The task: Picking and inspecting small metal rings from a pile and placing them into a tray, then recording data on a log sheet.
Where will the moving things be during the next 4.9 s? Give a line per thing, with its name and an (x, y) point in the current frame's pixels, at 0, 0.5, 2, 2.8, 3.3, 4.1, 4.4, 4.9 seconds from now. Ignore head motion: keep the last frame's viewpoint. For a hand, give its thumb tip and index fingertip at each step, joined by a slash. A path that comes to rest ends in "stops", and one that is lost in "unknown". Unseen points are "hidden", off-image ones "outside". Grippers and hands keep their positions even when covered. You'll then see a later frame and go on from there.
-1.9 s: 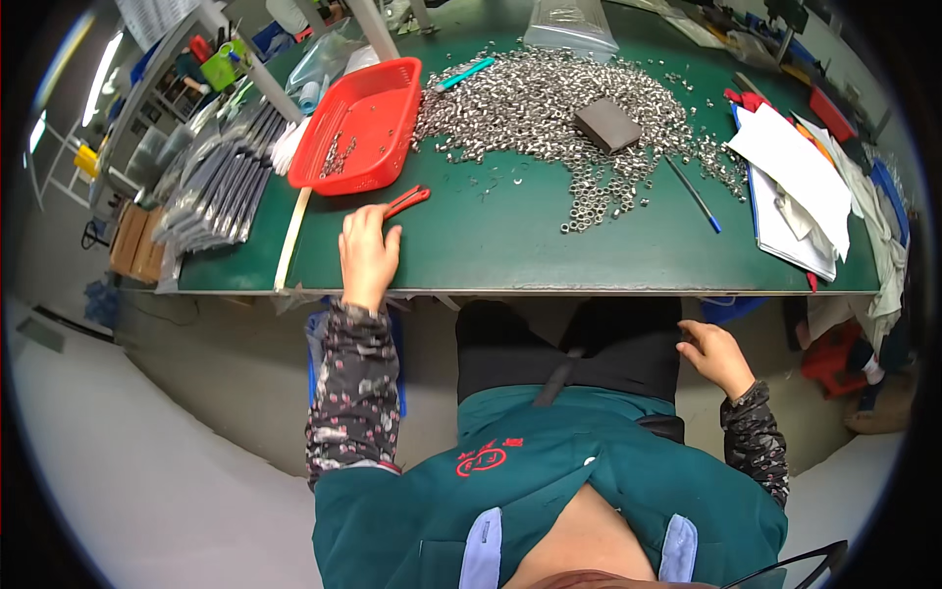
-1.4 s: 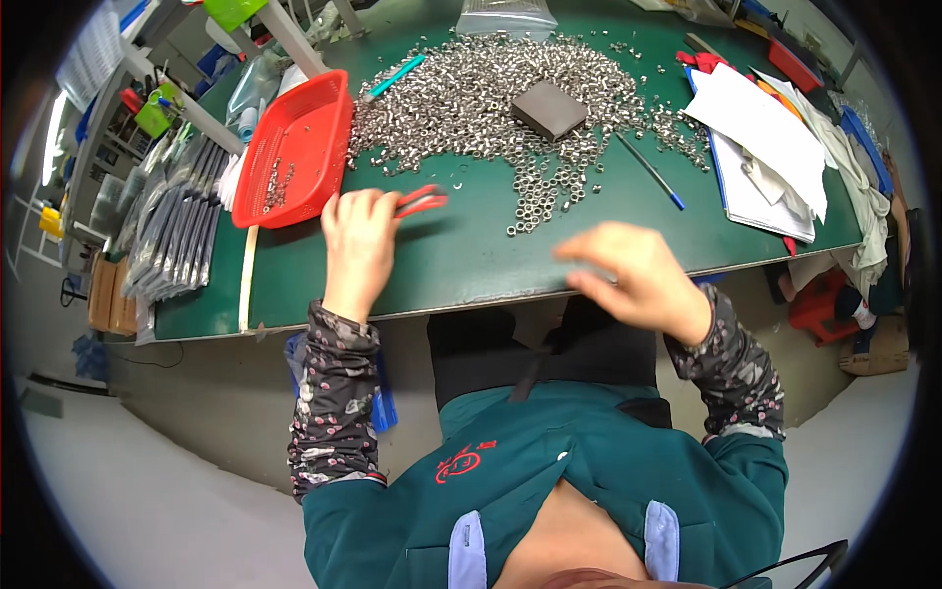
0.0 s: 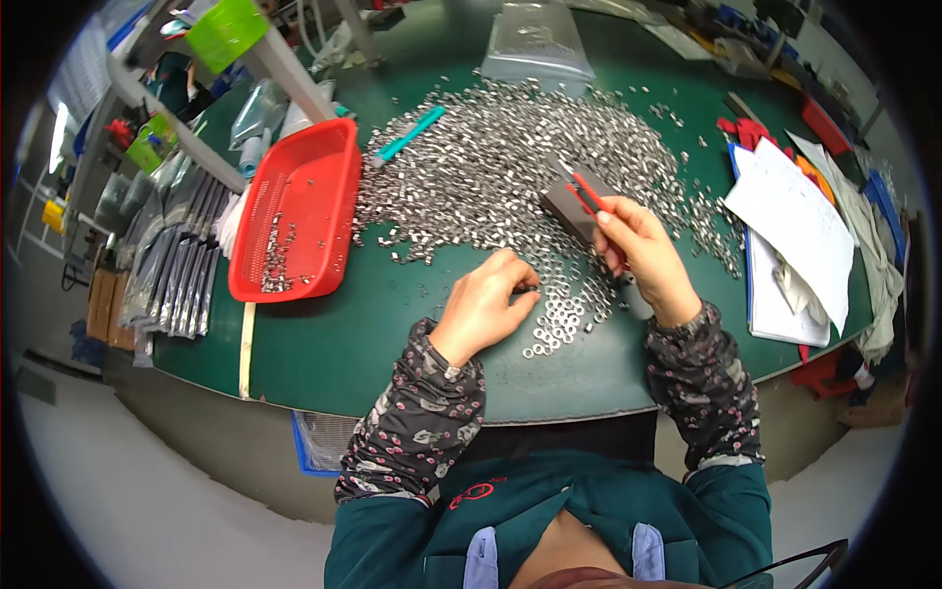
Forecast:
red utility knife: (595, 206) (354, 248) (304, 339) stops
teal utility knife: (411, 134) (411, 134) (515, 100) (592, 190) (591, 214) (592, 230) (582, 242) (579, 246)
small metal ring: hidden hidden hidden (495, 206) (497, 209) (500, 216) (507, 217) (511, 226)
left hand: (532, 298)/(529, 284) (554, 280)/(554, 266) (543, 274)/(537, 261) (484, 206)/(491, 198) unknown
right hand: (597, 212)/(583, 214) (361, 254)/(411, 268) (534, 52)/(514, 67) (606, 227)/(598, 184) (602, 232)/(600, 251) (600, 251)/(595, 227) (593, 260)/(587, 236) (589, 264)/(585, 241)

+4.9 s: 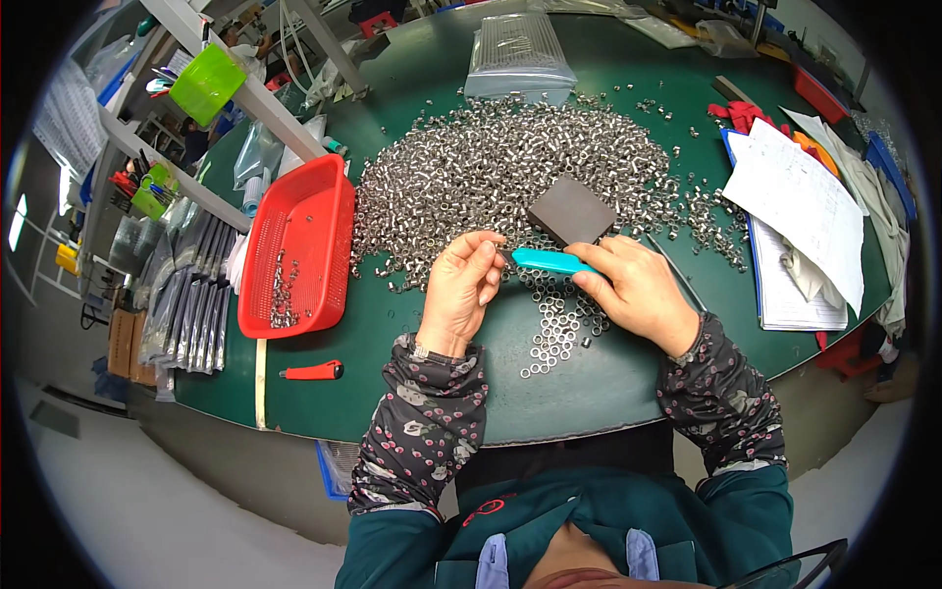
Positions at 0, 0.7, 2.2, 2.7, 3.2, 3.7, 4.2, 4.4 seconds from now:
teal utility knife: (562, 262) (559, 260) (716, 271) (728, 279) stops
blue-capped pen: (677, 274) (677, 274) (677, 274) (677, 274) (677, 274) (677, 274) (682, 262) (770, 314)
printed log sheet: (798, 206) (798, 206) (798, 206) (804, 210) (832, 181) (815, 260) stops
left hand: (486, 242)/(497, 238) (485, 238)/(496, 248) (460, 236)/(479, 236) (460, 247)/(470, 238) (458, 252)/(466, 241) (477, 241)/(486, 239) (664, 280)/(670, 283) (722, 304)/(720, 289)
right hand: (581, 278)/(576, 254) (581, 278)/(581, 244) (712, 298)/(722, 271) (805, 256)/(804, 230) (864, 255)/(864, 238) (740, 342)/(738, 308) (689, 310)/(681, 284) (774, 328)/(754, 314)

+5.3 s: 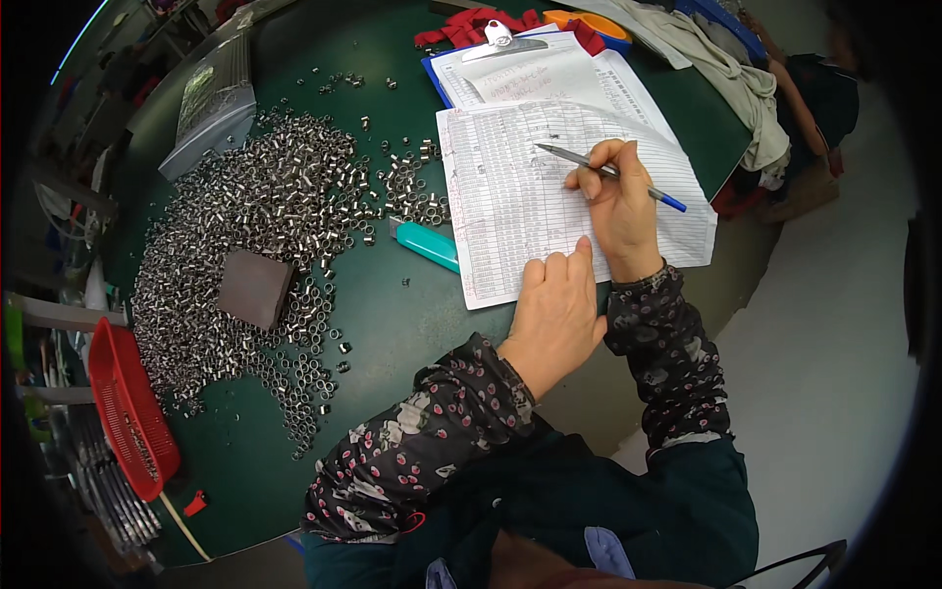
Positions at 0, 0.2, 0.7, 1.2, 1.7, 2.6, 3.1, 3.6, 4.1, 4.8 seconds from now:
blue-capped pen: (611, 175) (611, 177) (757, 235) (693, 253) (681, 113) (583, 165) (599, 172) (597, 160) (588, 164) (584, 160)
printed log sheet: (567, 199) (567, 199) (567, 199) (573, 174) (568, 180) (548, 192) stops
left hand: (601, 321)/(581, 242) (600, 321)/(578, 240) (591, 307)/(548, 224) (586, 300)/(549, 222) (580, 299)/(544, 226) (586, 295)/(554, 224) (587, 292)/(539, 218) (581, 292)/(534, 216) stops
right hand: (630, 146)/(586, 157) (639, 147)/(584, 153) (745, 193)/(739, 175) (645, 202)/(643, 174) (637, 159)/(647, 141) (562, 141)/(538, 168) (545, 163)/(541, 156) (537, 179)/(552, 184) (529, 184)/(545, 188) (528, 184)/(541, 187)

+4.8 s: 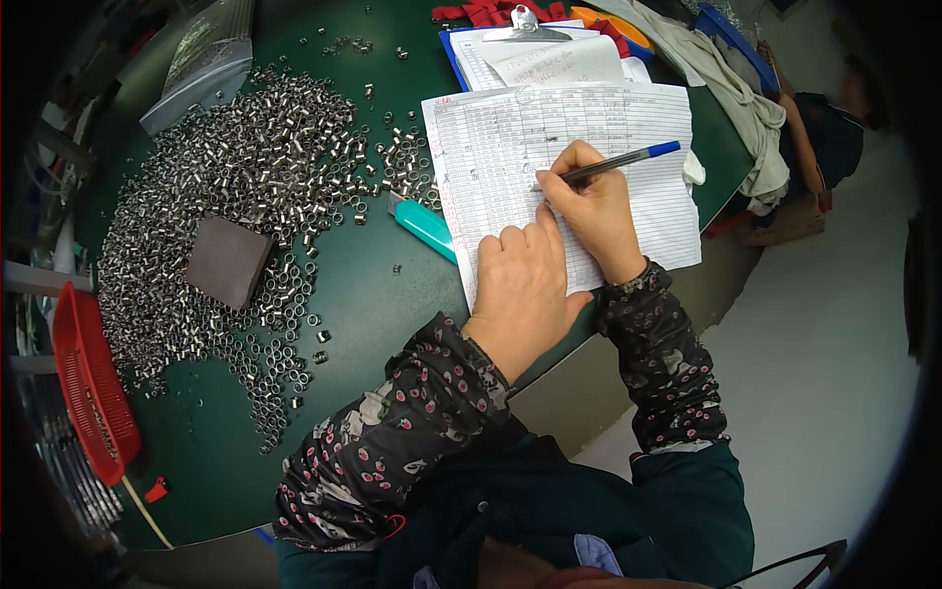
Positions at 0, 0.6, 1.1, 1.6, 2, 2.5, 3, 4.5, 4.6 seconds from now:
right hand: (541, 179)/(553, 185) (545, 178)/(558, 184) (551, 177)/(561, 182) (549, 178)/(559, 183) (552, 178)/(562, 183) (554, 175)/(566, 183) (554, 174)/(567, 184) (564, 174)/(574, 183) (565, 175)/(573, 183)

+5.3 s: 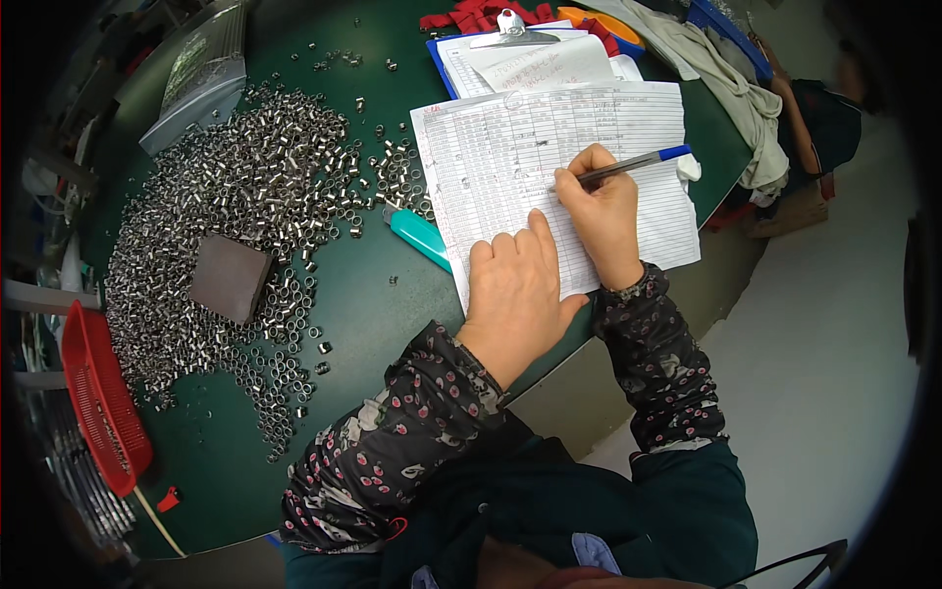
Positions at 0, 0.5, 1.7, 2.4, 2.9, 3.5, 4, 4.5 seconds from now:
blue-capped pen: (620, 168) (623, 168) (696, 249) (538, 445) (381, 490) (382, 135) (235, 91) (163, 495)
left hand: (575, 302)/(534, 218) (576, 303)/(537, 220) (578, 330)/(568, 263) (359, 415)/(358, 409) (144, 358)/(160, 351) (164, 346)/(172, 338) (183, 337)/(199, 328) (244, 270)/(253, 268)
right hand: (562, 177)/(571, 184) (566, 177)/(572, 184) (636, 201)/(640, 193) (471, 412)/(473, 401) (328, 446)/(308, 445) (391, 115)/(373, 100) (272, 121)/(288, 102) (186, 483)/(179, 476)

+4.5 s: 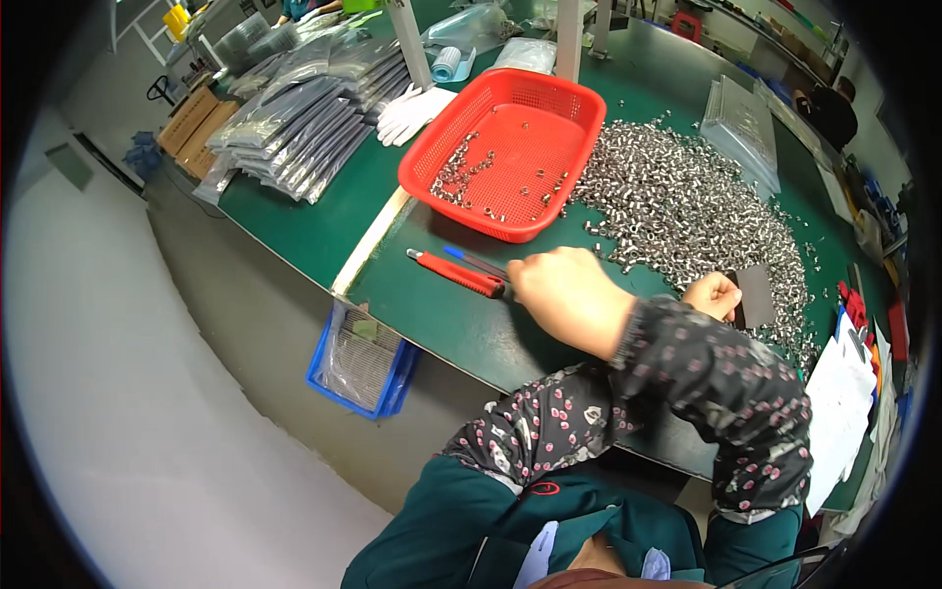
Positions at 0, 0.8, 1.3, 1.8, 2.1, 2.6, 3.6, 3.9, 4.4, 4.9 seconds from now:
teal utility knife: (794, 384) (794, 384) (794, 384) (794, 384) (794, 384) (794, 377) (728, 318) (723, 319) stops
blue-capped pen: (483, 267) (499, 254) stops
left hand: (739, 293)/(734, 295) (685, 231)/(692, 233) (713, 264)/(712, 262) (688, 246)/(686, 247) (703, 260)/(707, 262) (690, 262)/(694, 263) (690, 268)/(697, 271) (691, 273)/(699, 276) (693, 279)/(700, 281) unknown
right hand: (527, 298)/(531, 286) (792, 359)/(794, 353) (789, 352)/(795, 340) (623, 366)/(630, 341) (789, 401)/(794, 398) (798, 388)/(800, 388) (726, 334)/(736, 309) (725, 335)/(733, 309) (720, 335)/(727, 316) (719, 334)/(729, 306)

